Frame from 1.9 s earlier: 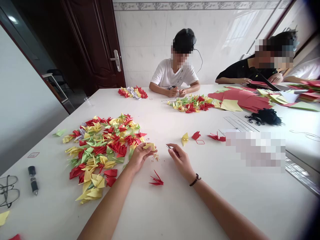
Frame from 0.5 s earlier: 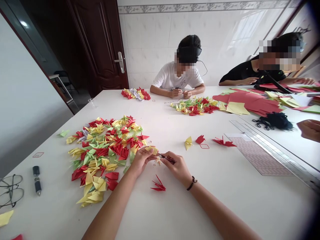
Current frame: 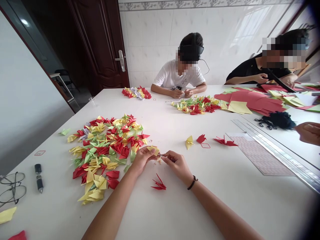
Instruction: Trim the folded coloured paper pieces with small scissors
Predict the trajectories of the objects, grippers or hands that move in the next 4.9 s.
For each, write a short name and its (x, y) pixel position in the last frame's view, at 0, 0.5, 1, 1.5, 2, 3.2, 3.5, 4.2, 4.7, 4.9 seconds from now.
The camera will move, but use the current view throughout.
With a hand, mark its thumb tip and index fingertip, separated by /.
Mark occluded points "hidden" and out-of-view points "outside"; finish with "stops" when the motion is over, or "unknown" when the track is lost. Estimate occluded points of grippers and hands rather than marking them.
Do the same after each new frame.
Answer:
yellow paper crane: (154, 150) (153, 151) (152, 152) (150, 151) (156, 158) (164, 158) stops
left hand: (156, 150)/(157, 150) (156, 149)/(157, 150) (160, 157)/(157, 148) (159, 155)/(155, 146) (159, 159)/(160, 148) (161, 162)/(164, 149) (163, 160)/(164, 155) (163, 157)/(162, 157) stops

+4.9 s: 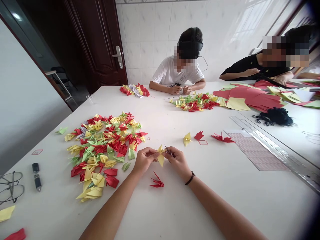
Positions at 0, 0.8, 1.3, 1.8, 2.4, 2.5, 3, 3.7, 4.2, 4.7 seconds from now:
yellow paper crane: (161, 157) (159, 156) (161, 159) (160, 160) (160, 159) (160, 159) (160, 157) (156, 158) (154, 155) (158, 156)
left hand: (160, 153)/(158, 154) (159, 152)/(159, 153) (161, 156)/(161, 155) (161, 157)/(160, 157) (160, 155)/(160, 155) (160, 156)/(160, 156) (160, 155)/(158, 153) (160, 155)/(157, 156) (157, 152)/(153, 145) (162, 156)/(159, 154)
right hand: (163, 152)/(164, 155) (168, 147)/(167, 149) (167, 154)/(173, 159) (165, 157)/(169, 160) (165, 156)/(167, 158) (165, 156)/(167, 158) (168, 152)/(169, 153) (166, 154)/(169, 156) (162, 164)/(165, 158) (161, 159)/(164, 160)

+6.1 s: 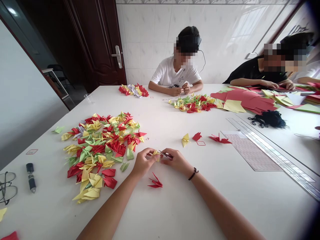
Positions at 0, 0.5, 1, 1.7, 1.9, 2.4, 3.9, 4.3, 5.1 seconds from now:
small dark scissors: (166, 155) (167, 154) (167, 154) (171, 151) (168, 153) (165, 155) (167, 158) (167, 159) (164, 152)
light green paper crane: (124, 167) (124, 167) (124, 169) (156, 152) (156, 154) stops
left hand: (158, 154)/(158, 154) (149, 154)/(146, 144) (126, 169)/(122, 159) (157, 154)/(156, 149) (159, 158)/(157, 151) (159, 159)/(161, 152) (155, 154)/(155, 156) (158, 157)/(159, 158) (155, 154)/(155, 155)
right hand: (162, 161)/(162, 158) (164, 159)/(163, 158) (164, 158)/(163, 158) (166, 152)/(167, 155) (162, 156)/(163, 156) (163, 157)/(164, 161) (160, 157)/(159, 158) (161, 157)/(160, 159) (163, 153)/(162, 152)

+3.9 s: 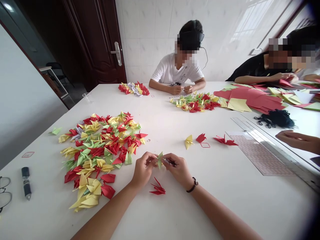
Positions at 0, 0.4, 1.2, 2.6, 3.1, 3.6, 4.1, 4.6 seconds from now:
small dark scissors: (170, 162) (170, 163) (167, 156) (169, 161) stops
right hand: (163, 161)/(162, 162) (164, 162)/(162, 163) (166, 157)/(165, 155) (163, 161)/(167, 164) (164, 161)/(166, 164) (164, 161)/(166, 163) (164, 162)/(165, 161) (164, 162)/(165, 161)

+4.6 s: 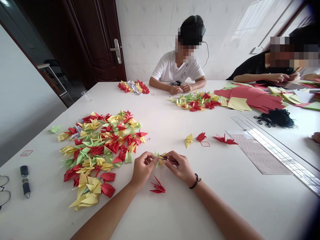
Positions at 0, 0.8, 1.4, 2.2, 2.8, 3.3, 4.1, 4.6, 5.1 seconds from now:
left hand: (158, 158)/(155, 160) (156, 158)/(156, 157) (158, 157)/(158, 156) (158, 160)/(159, 153) (153, 152)/(150, 152) (153, 154)/(149, 149) (157, 158)/(155, 154) (156, 158)/(156, 153) (157, 160)/(156, 159)

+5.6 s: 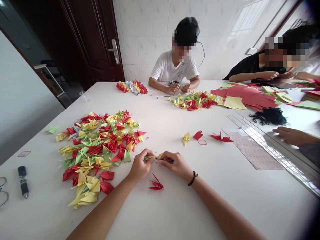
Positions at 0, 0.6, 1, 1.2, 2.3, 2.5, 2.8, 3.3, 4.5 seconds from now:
small dark scissors: (166, 159) (167, 159) (166, 160) (166, 160) (165, 163) (168, 157) (172, 148) stops
light green paper crane: (150, 158) (150, 158) (150, 158) (150, 158) (154, 162) (160, 155) (164, 145) (165, 147) (165, 148)
left hand: (155, 157)/(154, 157) (154, 158)/(154, 157) (154, 158)/(152, 159) (154, 158)/(152, 158) (159, 164)/(156, 146) (160, 165)/(156, 147) (150, 157)/(150, 147) (124, 168)/(116, 154) (116, 173)/(114, 164)
right hand: (159, 161)/(160, 162) (159, 161)/(160, 162) (159, 161)/(161, 163) (159, 161)/(161, 163) (158, 163)/(157, 163) (163, 155)/(163, 157) (168, 147)/(166, 143) (167, 148)/(165, 147) (167, 149)/(166, 150)

